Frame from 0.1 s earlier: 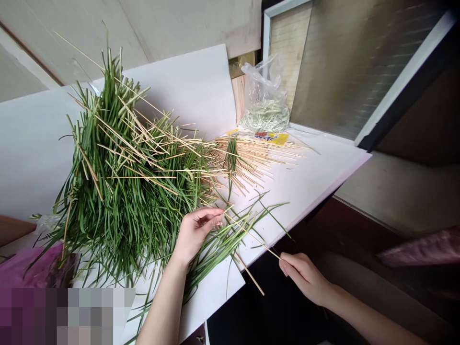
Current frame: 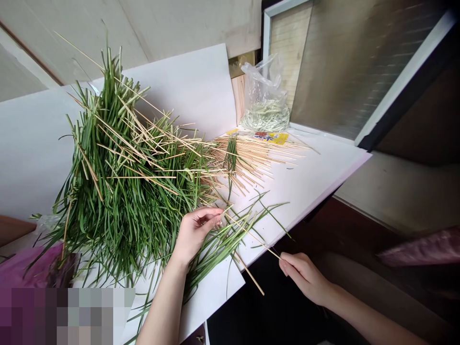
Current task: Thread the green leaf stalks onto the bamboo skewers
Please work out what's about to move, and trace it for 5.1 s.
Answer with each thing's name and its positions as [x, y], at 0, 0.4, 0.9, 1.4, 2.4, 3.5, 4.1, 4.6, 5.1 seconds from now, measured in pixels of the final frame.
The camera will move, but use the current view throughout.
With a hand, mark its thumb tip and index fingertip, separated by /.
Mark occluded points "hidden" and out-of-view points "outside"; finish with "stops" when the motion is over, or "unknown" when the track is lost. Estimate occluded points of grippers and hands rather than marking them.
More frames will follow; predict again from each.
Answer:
bamboo skewer: [254, 236] [254, 236] [254, 236] [253, 236] [254, 237] [254, 236] [267, 233] [187, 183] outside
green leaf stalk: [206, 235] [205, 235] [205, 235] [203, 234] [206, 236] [211, 243] [211, 248] [126, 211] outside
left hand: [224, 217]/[224, 213] [224, 218]/[224, 214] [222, 217]/[225, 213] [219, 216]/[221, 212] [223, 217]/[225, 215] [230, 222]/[233, 225] [208, 214]/[217, 209] [190, 217]/[199, 208] [193, 220]/[200, 209]

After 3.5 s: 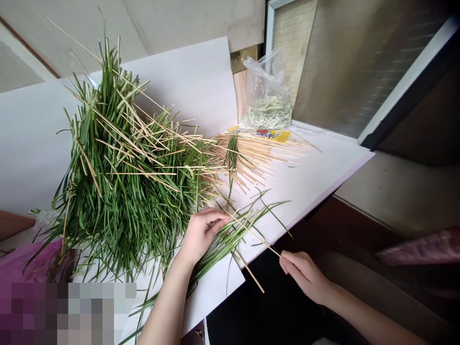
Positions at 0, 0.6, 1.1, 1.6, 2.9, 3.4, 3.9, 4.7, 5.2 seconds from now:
bamboo skewer: [254, 234] [267, 230] [187, 179] hidden hidden hidden hidden hidden hidden
bamboo skewer: hidden hidden hidden hidden [251, 163] [267, 163] [301, 206] [286, 208] [279, 212]
green leaf stalk: [211, 241] [211, 246] [125, 207] outside hidden hidden hidden hidden hidden
left hand: [230, 220]/[234, 222] [209, 211]/[217, 206] [190, 214]/[199, 205] [193, 217]/[200, 206] [195, 215]/[206, 206] [196, 213]/[207, 206] [198, 214]/[210, 205] [244, 215]/[246, 213] [244, 212]/[246, 210]

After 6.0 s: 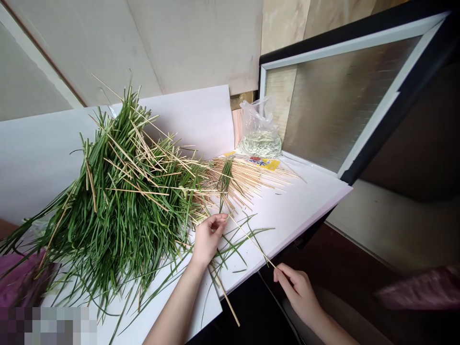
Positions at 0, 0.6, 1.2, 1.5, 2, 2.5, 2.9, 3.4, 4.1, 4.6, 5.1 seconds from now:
green leaf stalk: [215, 238] [215, 239] [215, 239] [215, 240] [215, 240] [215, 241] [215, 241] [216, 240] [218, 241] [222, 248] [227, 253]
left hand: [226, 222]/[228, 218] [228, 221]/[229, 218] [227, 222]/[229, 219] [227, 222]/[230, 220] [229, 222]/[230, 220] [227, 222]/[231, 220] [228, 222]/[231, 221] [231, 219]/[230, 221] [233, 220]/[232, 228] [242, 228]/[238, 233] [254, 238]/[247, 243]

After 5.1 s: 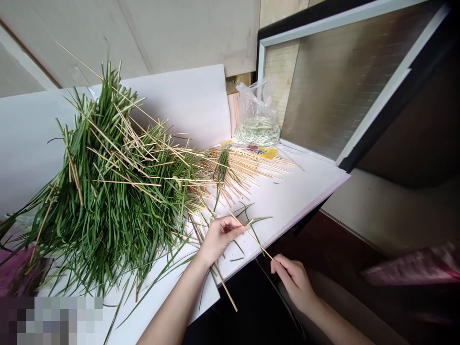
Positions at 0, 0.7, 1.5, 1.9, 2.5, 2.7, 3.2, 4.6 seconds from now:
bamboo skewer: [253, 237] [256, 238] [254, 236] [252, 231] [254, 228] stops
green leaf stalk: [224, 243] [230, 249] [236, 244] [232, 237] [230, 239] stops
green leaf stalk: hidden hidden [253, 219] [226, 219] [222, 220] [222, 221] [221, 222] [231, 233]
left hand: [250, 228]/[243, 233] [252, 232]/[251, 234] [257, 220]/[265, 220] [238, 206]/[234, 203] [234, 205]/[228, 201] [234, 204]/[229, 199] [234, 205]/[230, 202] [249, 223]/[251, 222]
right hand: [275, 261]/[277, 277] [277, 261]/[277, 278] [278, 258]/[289, 277] [274, 254]/[286, 271] [275, 252]/[287, 269] [275, 252]/[286, 271] [276, 253]/[284, 271] [278, 252]/[281, 270]

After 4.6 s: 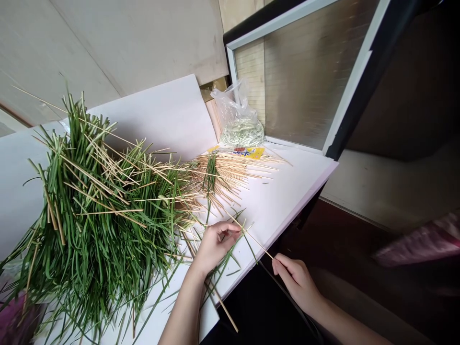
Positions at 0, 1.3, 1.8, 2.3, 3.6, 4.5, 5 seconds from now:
left hand: [240, 234]/[242, 233] [211, 221]/[215, 216] [200, 211]/[208, 221] [214, 213]/[219, 217] [243, 229]/[244, 225] [221, 214]/[220, 209] [222, 215]/[223, 211]

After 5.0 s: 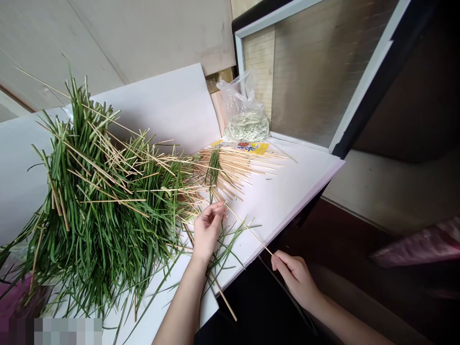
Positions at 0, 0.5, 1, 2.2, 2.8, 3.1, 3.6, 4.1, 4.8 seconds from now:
green leaf stalk: [213, 225] [214, 225] [214, 226] [214, 226] [216, 230] [225, 238] [228, 241] stops
left hand: [225, 208]/[225, 204] [225, 208]/[226, 204] [225, 208]/[227, 206] [227, 210]/[226, 204] [228, 213]/[230, 213] [242, 223]/[245, 224] [229, 221]/[228, 220] [232, 229]/[234, 227] [249, 236]/[243, 228]

